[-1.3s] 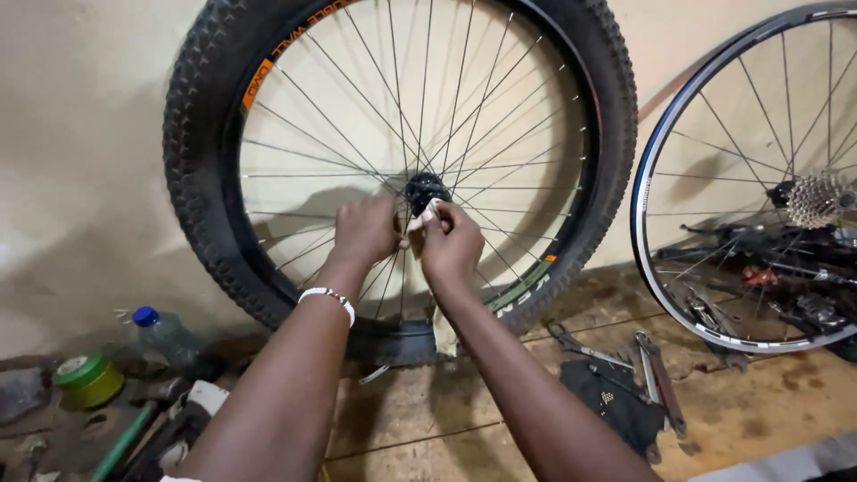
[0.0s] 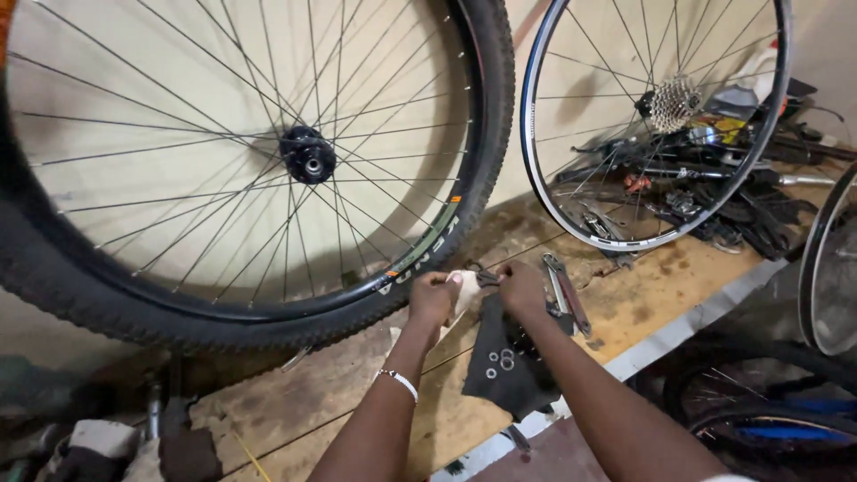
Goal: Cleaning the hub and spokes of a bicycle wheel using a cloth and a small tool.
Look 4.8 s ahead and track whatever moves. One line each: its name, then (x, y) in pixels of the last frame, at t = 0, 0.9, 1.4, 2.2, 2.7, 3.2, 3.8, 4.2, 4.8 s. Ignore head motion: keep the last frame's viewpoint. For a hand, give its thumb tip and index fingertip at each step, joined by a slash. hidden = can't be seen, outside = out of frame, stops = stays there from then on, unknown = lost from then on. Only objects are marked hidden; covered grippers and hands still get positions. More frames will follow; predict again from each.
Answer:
beige cloth rag: (459, 295) (450, 320) (403, 276) (329, 235) (305, 216) (296, 218) (297, 217) (296, 223) (294, 224)
small dark-handled screwdriver: (493, 280) (514, 249) (431, 218) (320, 190) (304, 150) (258, 127) (275, 135) (256, 156) (276, 151)
left hand: (458, 277)/(455, 282) (438, 291)/(436, 291) (369, 224)/(371, 225) (306, 169)/(302, 162) (277, 143)/(263, 128) (270, 150)/(276, 137) (287, 150)/(271, 137) stops
right hand: (501, 277)/(500, 276) (499, 246)/(516, 230) (439, 225)/(448, 218) (344, 208)/(333, 200) (331, 177)/(325, 165) (310, 160)/(301, 149) (314, 160)/(306, 146) (302, 180)/(296, 169) (330, 179)/(308, 151)

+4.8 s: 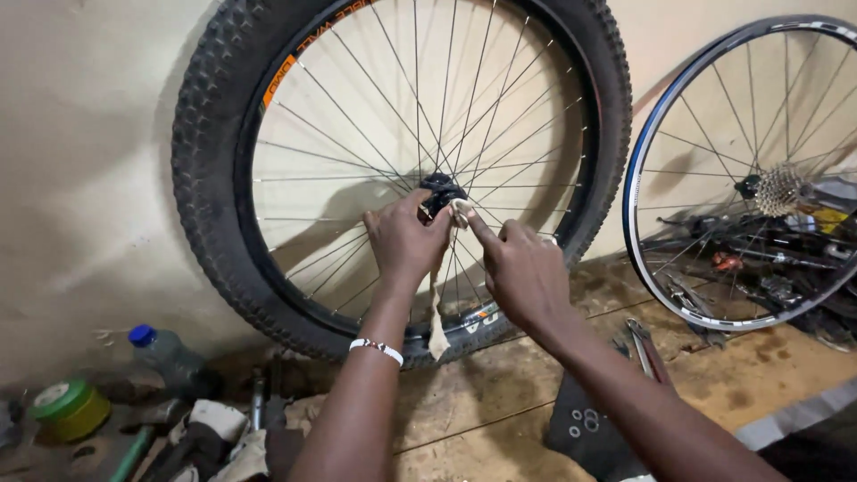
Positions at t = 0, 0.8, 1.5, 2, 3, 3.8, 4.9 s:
beige cloth rag: (439, 274) (437, 276) (435, 268) (451, 210) (424, 288) (426, 294) (427, 272)
small dark-handled screwdriver: (479, 228) (477, 233) (472, 216) (455, 235) (461, 240) (469, 230) (463, 243)
right hand: (490, 243)/(471, 216) (478, 242)/(470, 222) (478, 223)/(462, 209) (456, 256)/(454, 220) (469, 242)/(451, 245) (475, 245)/(467, 224) (456, 250)/(457, 233)

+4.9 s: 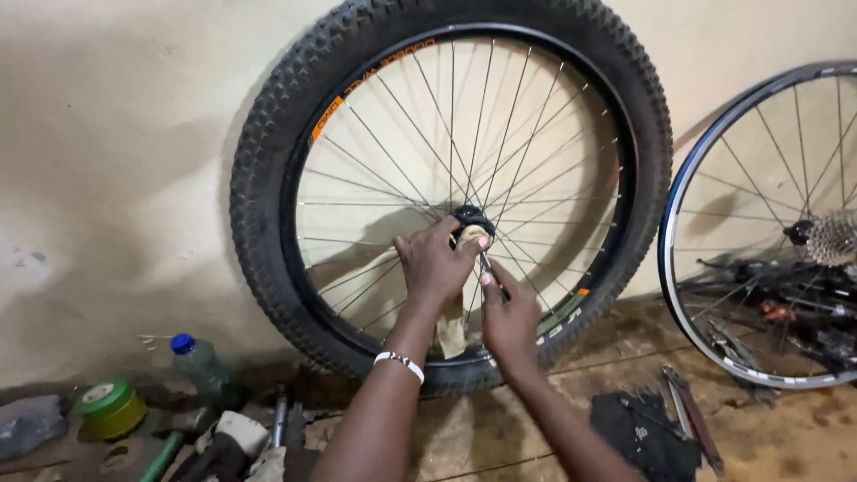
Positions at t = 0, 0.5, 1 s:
small dark-handled screwdriver: (491, 274) (510, 265) (520, 266)
right hand: (484, 282)/(485, 265) (513, 280)/(506, 267) (519, 269)/(507, 252)

